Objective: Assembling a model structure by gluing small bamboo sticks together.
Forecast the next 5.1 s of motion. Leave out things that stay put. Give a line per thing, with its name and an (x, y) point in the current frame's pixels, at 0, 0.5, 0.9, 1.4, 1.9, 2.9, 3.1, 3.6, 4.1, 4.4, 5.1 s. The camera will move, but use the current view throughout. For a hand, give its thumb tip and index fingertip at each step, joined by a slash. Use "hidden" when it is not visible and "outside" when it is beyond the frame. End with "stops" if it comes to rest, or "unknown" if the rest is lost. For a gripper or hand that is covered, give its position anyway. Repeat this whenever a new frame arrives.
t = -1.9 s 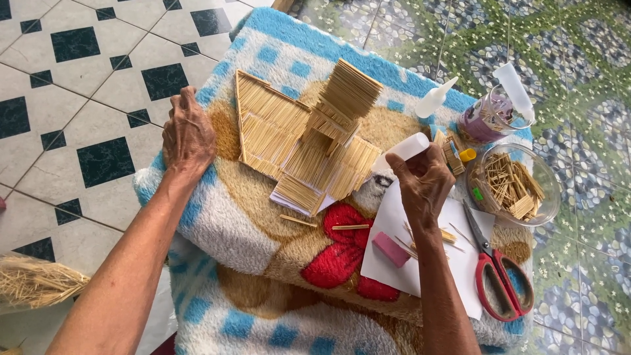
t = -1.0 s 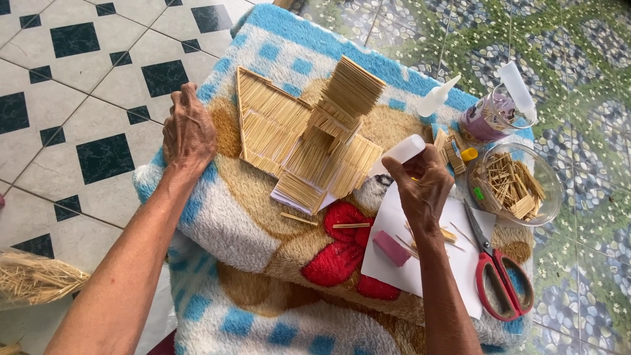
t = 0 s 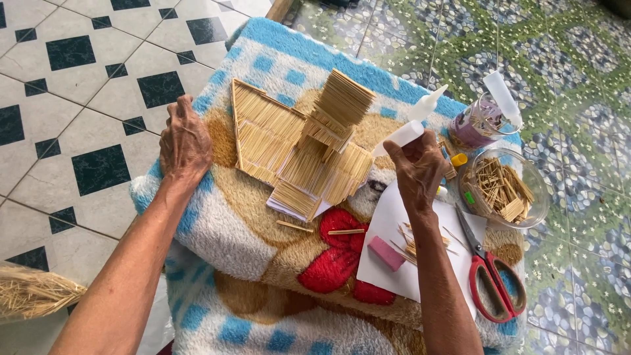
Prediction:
translucent white glue bottle: (399, 138) (389, 133) (392, 131) (381, 123) (398, 134) (391, 158) (392, 157) (393, 160) (384, 169) (379, 171) (363, 180)
right hand: (387, 141)/(407, 138) (375, 136)/(397, 132) (377, 134)/(399, 131) (366, 127)/(388, 124) (385, 135)/(405, 133) (378, 165)/(398, 155) (376, 166)/(398, 156) (378, 168)/(399, 156) (369, 177)/(390, 164) (364, 181)/(382, 167) (348, 189)/(365, 171)

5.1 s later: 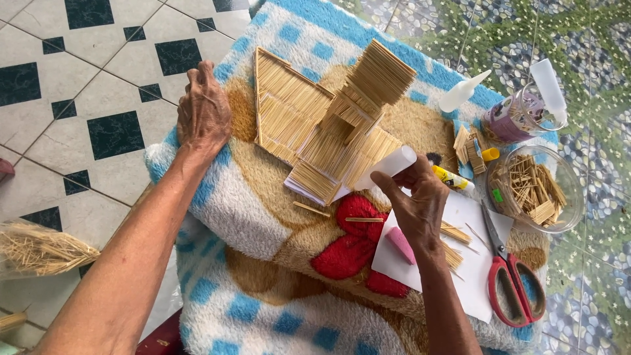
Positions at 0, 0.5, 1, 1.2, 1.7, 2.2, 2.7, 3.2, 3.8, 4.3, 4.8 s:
translucent white glue bottle: (389, 166) (394, 165) (392, 163) (401, 160) (404, 159) (399, 161) (398, 161) (395, 162) (393, 162) (392, 163) (401, 159)
right hand: (373, 174)/(392, 157) (377, 172)/(395, 157) (376, 171)/(394, 156) (384, 168)/(403, 153) (388, 166)/(406, 155) (384, 169)/(406, 153) (381, 170)/(403, 153) (378, 170)/(398, 155) (377, 170)/(398, 155) (377, 170)/(399, 157) (385, 166)/(407, 152)

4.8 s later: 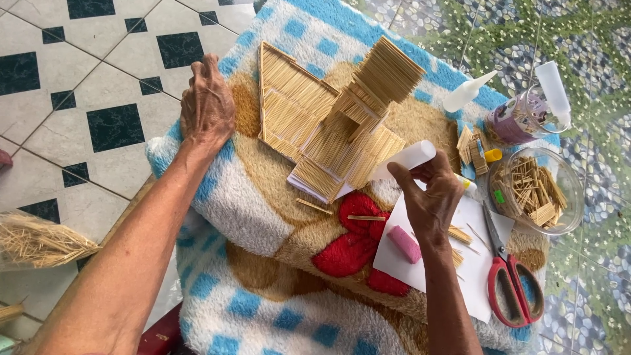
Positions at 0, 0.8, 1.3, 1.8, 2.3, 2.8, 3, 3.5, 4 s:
translucent white glue bottle: (406, 159) (416, 153) (420, 151) (423, 150) (419, 152) (422, 150) (423, 147) (429, 150) outside
right hand: (390, 165)/(412, 152) (401, 157)/(424, 151) (404, 154)/(427, 148) (407, 154)/(431, 149) (403, 154)/(426, 152) (406, 152)/(429, 148) (406, 152)/(430, 146) (416, 157)/(427, 137) outside

